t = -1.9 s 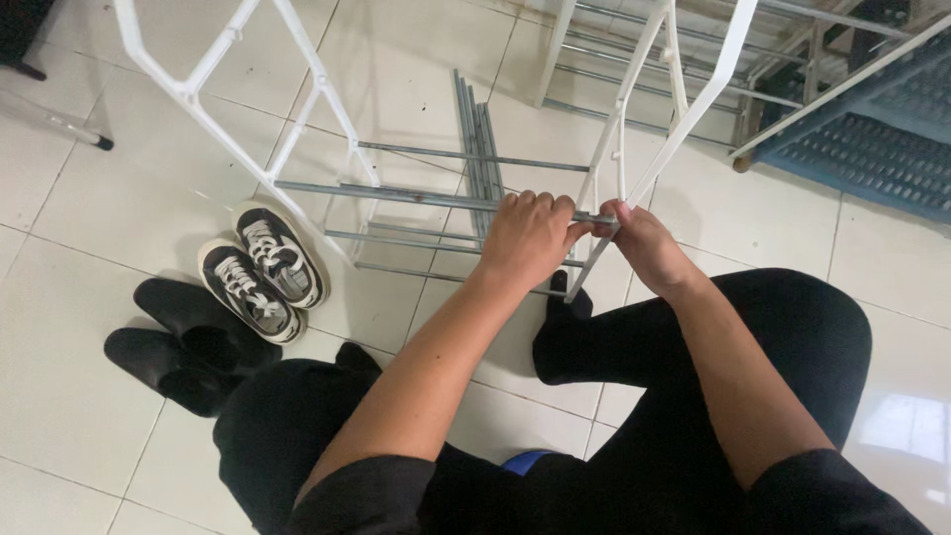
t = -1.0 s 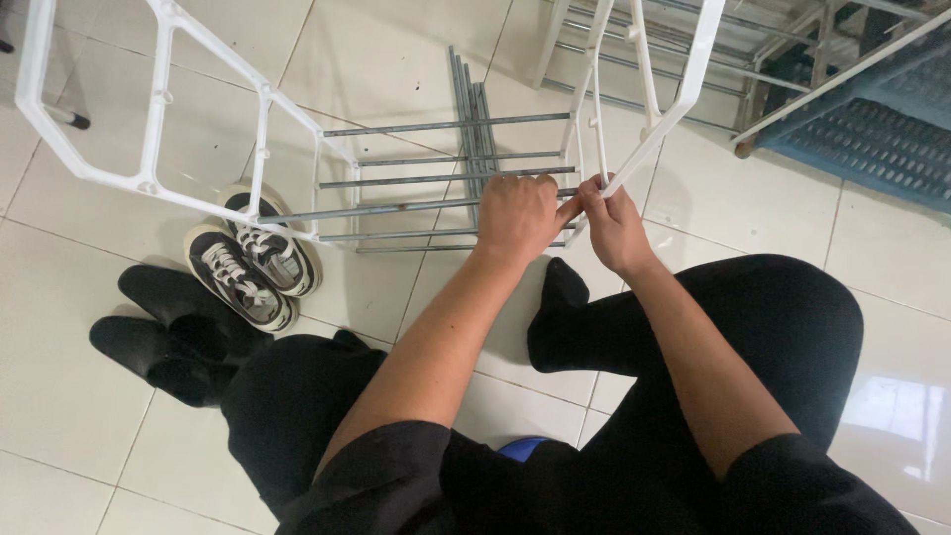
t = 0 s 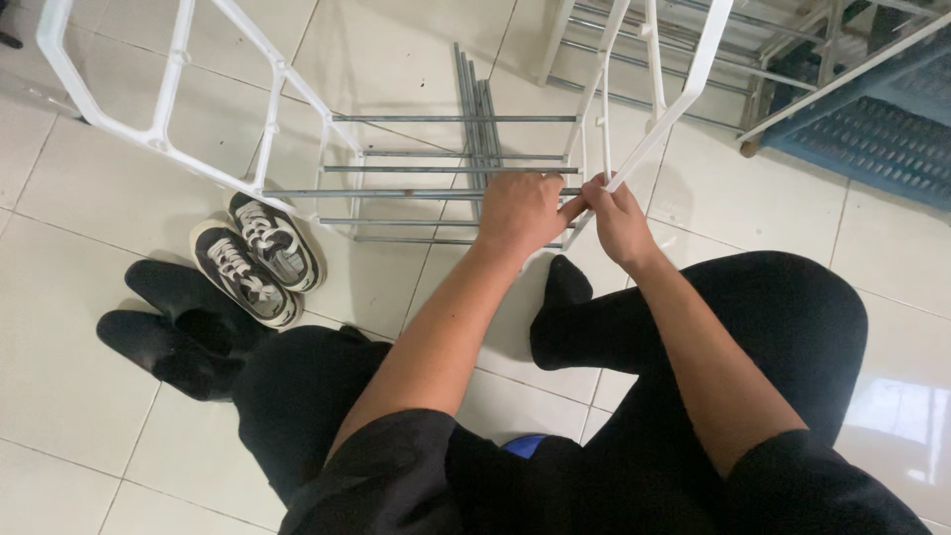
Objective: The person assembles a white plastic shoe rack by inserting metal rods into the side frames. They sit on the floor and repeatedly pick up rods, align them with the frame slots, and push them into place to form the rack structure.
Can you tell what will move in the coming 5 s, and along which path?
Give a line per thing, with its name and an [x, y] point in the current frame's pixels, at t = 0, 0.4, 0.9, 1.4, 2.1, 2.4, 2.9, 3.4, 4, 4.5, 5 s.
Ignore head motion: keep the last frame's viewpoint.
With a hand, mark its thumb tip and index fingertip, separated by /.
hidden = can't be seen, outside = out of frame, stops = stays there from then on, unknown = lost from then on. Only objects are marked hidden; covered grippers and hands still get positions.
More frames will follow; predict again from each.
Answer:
white plastic shoe rack with metal rods: [438, 146] [443, 152] [446, 156] [446, 157] [447, 157] [439, 152] [436, 154] [422, 146] [416, 130] stops
gray metal rod: [425, 193] [431, 197] [438, 207] [438, 210] [441, 211] [437, 206] [434, 206] [421, 198] [420, 180] stops
gray metal rod: hidden hidden hidden hidden hidden hidden hidden hidden hidden [500, 176] [508, 246]
left hand: [592, 199]/[547, 203] [556, 205]/[543, 172] [338, 208]/[265, 207] [365, 213]/[284, 207] [363, 212]/[288, 216] [363, 213]/[277, 214] [356, 214]/[267, 225] [338, 209]/[258, 218] [431, 279]/[384, 245] [436, 291]/[404, 269] [443, 297]/[424, 281]
right hand: [590, 186]/[584, 194] [591, 169]/[597, 186] [594, 171]/[608, 181] [582, 178]/[605, 177] [586, 175]/[601, 183] [568, 175]/[597, 161] [580, 169]/[590, 164] [555, 161]/[580, 139] [513, 263]/[519, 243] [515, 277]/[519, 273] [505, 321]/[514, 304]

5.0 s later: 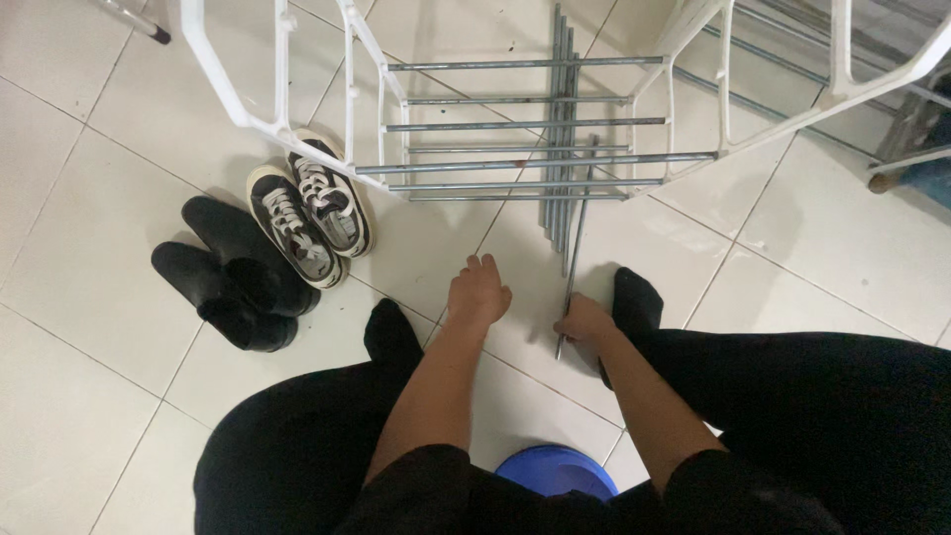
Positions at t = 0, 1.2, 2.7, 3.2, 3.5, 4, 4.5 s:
white plastic shoe rack with metal rods: [528, 107] [528, 107] [559, 177] [552, 172] [560, 181] [563, 188] [566, 201]
gray metal rod: [535, 163] [535, 163] [549, 264] [542, 253] [551, 262] [545, 267] [544, 280]
gray metal rod: [576, 250] [661, 256] [626, 176] [556, 206] [579, 202] [577, 202] [565, 222]
left hand: [503, 291]/[486, 271] [496, 250]/[494, 248] [434, 233]/[401, 172] [396, 217]/[360, 206] [374, 193]/[368, 206] [377, 203]/[373, 209] [371, 210]/[377, 214]
right hand: [558, 326]/[570, 310] [764, 276]/[753, 270] [684, 206]/[678, 199] [607, 246]/[631, 221] [614, 219]/[642, 219] [566, 224]/[577, 201] [464, 238]/[471, 224]

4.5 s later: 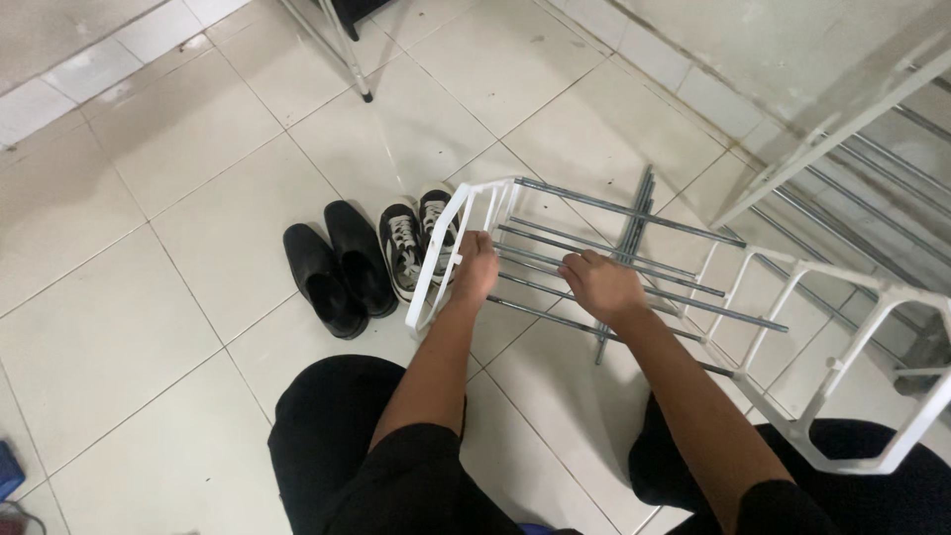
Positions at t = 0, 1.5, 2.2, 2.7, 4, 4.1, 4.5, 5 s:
left hand: [484, 236]/[484, 242] [483, 234]/[488, 241] [490, 234]/[484, 240] [483, 230]/[490, 232] [492, 241]/[475, 223] [493, 239]/[475, 222] [488, 256]/[472, 227] [491, 248]/[478, 231]
right hand: [561, 269]/[567, 263] [559, 267]/[572, 272] [574, 273]/[571, 257] [559, 269]/[571, 259] [550, 255]/[556, 249] [549, 254]/[556, 254] [552, 250]/[551, 254] [538, 242]/[554, 267]

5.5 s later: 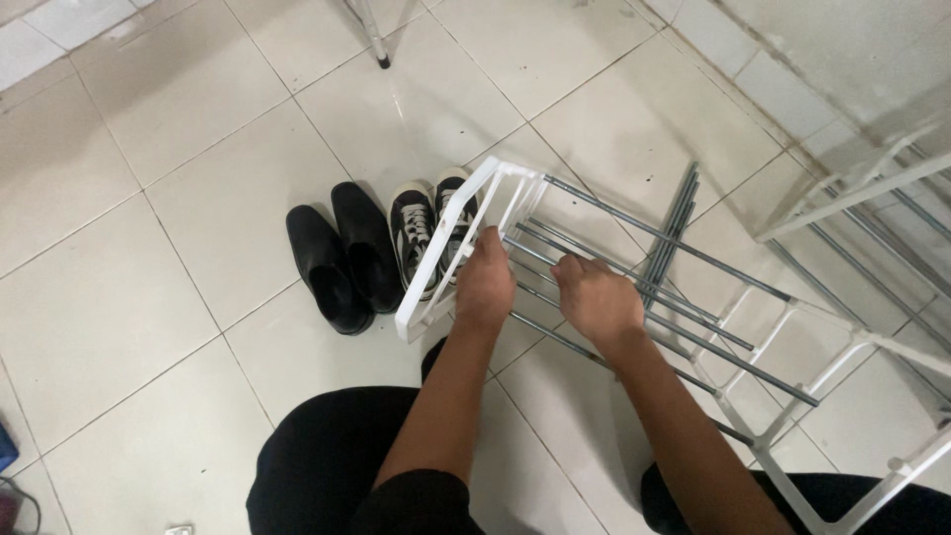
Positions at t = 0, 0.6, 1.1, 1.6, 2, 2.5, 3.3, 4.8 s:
white plastic shoe rack with metal rods: [654, 315] [655, 313] [657, 306] [646, 303] [650, 303] [646, 292] [644, 289] [638, 254]
gray metal rod: [624, 372] [620, 373] [624, 371] [625, 363] [625, 364] [632, 350] [616, 347] [609, 308]
gray metal rod: [658, 320] [667, 311] [662, 306] [658, 298] [656, 302] [661, 281] [642, 292] [636, 258]
left hand: [504, 259]/[493, 235] [501, 251]/[492, 233] [499, 256]/[494, 229] [508, 251]/[494, 228] [505, 255]/[495, 220] [505, 244]/[499, 216] [521, 240]/[495, 211] [645, 268]/[628, 258]
right hand: [556, 271]/[566, 274] [548, 262]/[567, 261] [546, 244]/[559, 270] [601, 283]/[629, 277] [604, 278]/[621, 295] [626, 279]/[657, 278] [659, 312]/[670, 321] [717, 306]/[712, 269]

